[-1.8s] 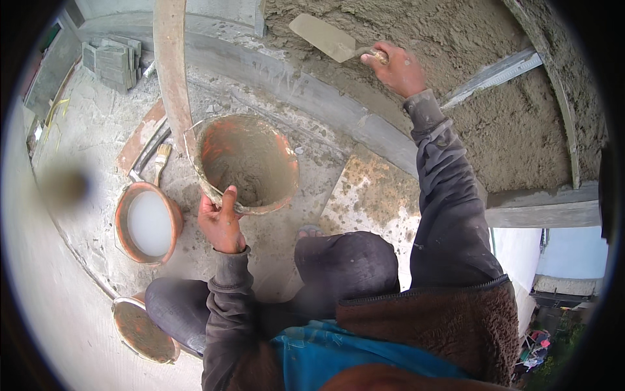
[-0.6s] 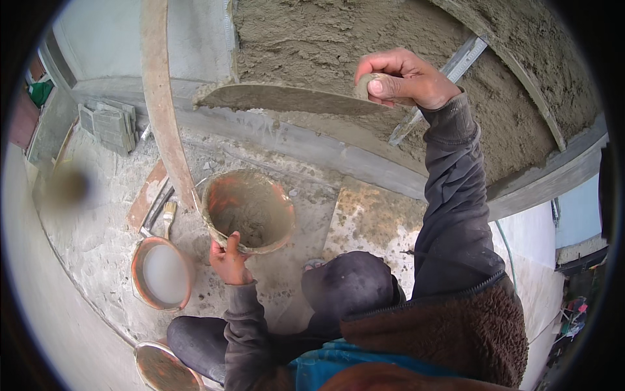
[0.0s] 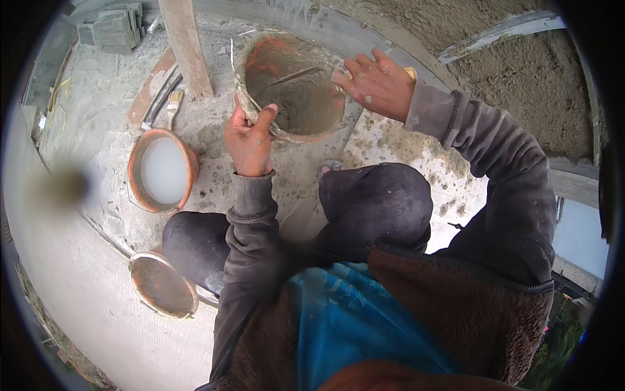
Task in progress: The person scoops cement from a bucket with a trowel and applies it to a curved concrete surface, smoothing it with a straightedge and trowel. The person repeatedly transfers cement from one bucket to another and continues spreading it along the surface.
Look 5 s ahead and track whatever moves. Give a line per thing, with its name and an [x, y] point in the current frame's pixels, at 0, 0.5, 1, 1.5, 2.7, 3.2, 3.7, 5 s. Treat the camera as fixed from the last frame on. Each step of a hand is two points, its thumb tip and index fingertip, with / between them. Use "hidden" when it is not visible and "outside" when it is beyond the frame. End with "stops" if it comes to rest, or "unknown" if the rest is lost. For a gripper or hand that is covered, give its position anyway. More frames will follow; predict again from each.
cement-coated orange bucket: [290, 87] [290, 81] [282, 63] [290, 60] [325, 62] [324, 64] [311, 67] [313, 56]
wooden-handled trowel: [312, 74] [305, 65] [322, 119] [333, 64] [339, 73] [369, 57] [548, 37] [317, 69]
left hand: [270, 107]/[262, 95] [283, 111]/[274, 98] [300, 116]/[281, 106] [279, 96]/[269, 92] [341, 115]/[325, 100] [298, 87]/[290, 83] [287, 85]/[278, 88] [300, 97]/[282, 71]
right hand: [354, 88]/[345, 73] [331, 91]/[320, 74] [359, 102]/[355, 92] [373, 80]/[379, 64] [356, 87]/[356, 68] [413, 80]/[419, 67] [545, 43]/[536, 35] [345, 87]/[340, 72]

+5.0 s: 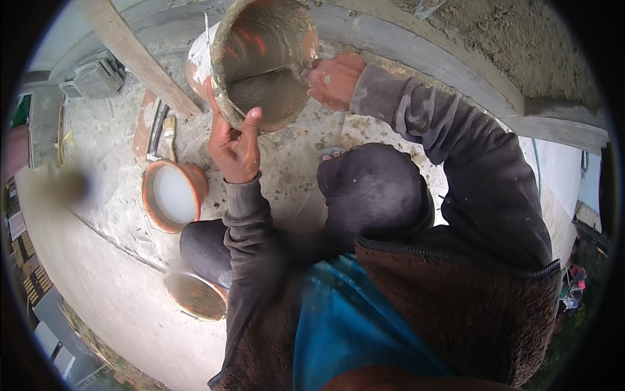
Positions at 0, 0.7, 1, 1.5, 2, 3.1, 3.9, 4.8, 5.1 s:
cement-coated orange bucket: [258, 65] [246, 68] [240, 58] [258, 49] [226, 70] [225, 69] [220, 76] [225, 76] [236, 74]
wooden-handled trowel: [278, 68] [294, 23] [283, 101] [289, 41] outside hidden hidden outside hidden
left hand: [256, 111]/[233, 89] [264, 107]/[246, 92] [265, 110]/[250, 101] [271, 99]/[251, 82] [201, 102]/[202, 99] [209, 107]/[209, 106] [206, 113]/[205, 109] [203, 110]/[207, 113] [207, 106]/[212, 112]
right hand: [312, 78]/[305, 63] [332, 44]/[328, 18] [305, 87]/[307, 92] [315, 46]/[323, 30] outside unknown

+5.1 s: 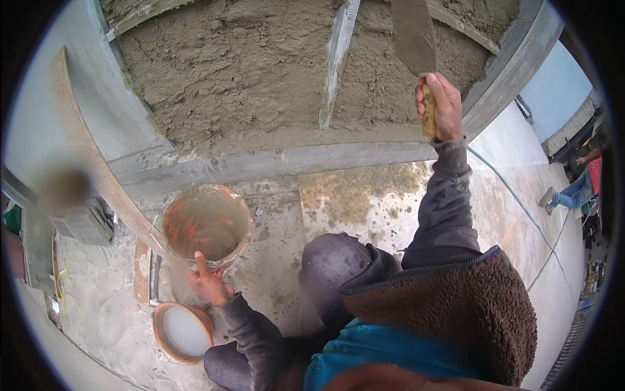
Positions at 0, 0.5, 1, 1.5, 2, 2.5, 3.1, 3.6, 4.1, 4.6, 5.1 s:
cement-coated orange bucket: [206, 226] [200, 231] [200, 231] [205, 230] [206, 233] [197, 239] [199, 239] [189, 254] [186, 259] stops
wooden-handled trowel: [419, 51] [234, 47] [281, 19] [300, 177] [348, 123] [250, 104] [267, 87] [197, 26] [168, 126] [174, 92] [132, 146]
left hand: [193, 253]/[197, 258] [192, 258]/[192, 255] [194, 258]/[193, 257] [191, 256]/[196, 259] [194, 258]/[197, 260] [190, 264]/[189, 263] [193, 262]/[192, 260] [187, 276]/[185, 273] [184, 280]/[185, 279] stops
right hand: [426, 93]/[412, 99] [268, 54]/[275, 39] [319, 28]/[325, 17] [353, 156]/[346, 144] [362, 140]/[361, 142] [278, 97]/[282, 87] [307, 84]/[313, 68] [193, 43]/[201, 42] [190, 126]/[193, 113] [202, 91]/[206, 75] [162, 109]/[170, 114]

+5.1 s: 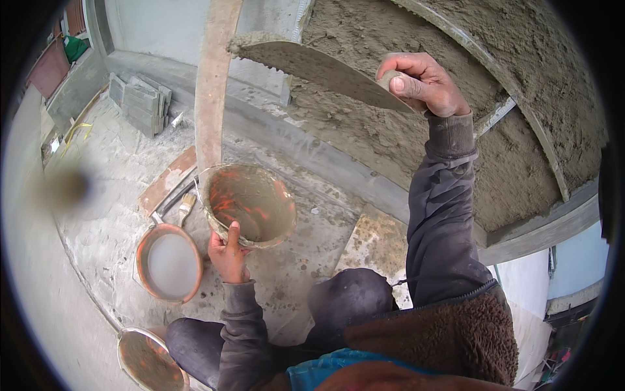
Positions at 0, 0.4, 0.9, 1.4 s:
cement-coated orange bucket: [249, 205] [249, 201] [129, 252] [156, 371]
wooden-handled trowel: [337, 76] [401, 68] [276, 220] [280, 226]
left hand: [234, 222]/[232, 219] [225, 223]/[222, 222] [106, 285]/[103, 274] outside
right hand: [389, 77]/[379, 85] [403, 88]/[397, 95] [296, 233]/[295, 220] [291, 220]/[285, 210]

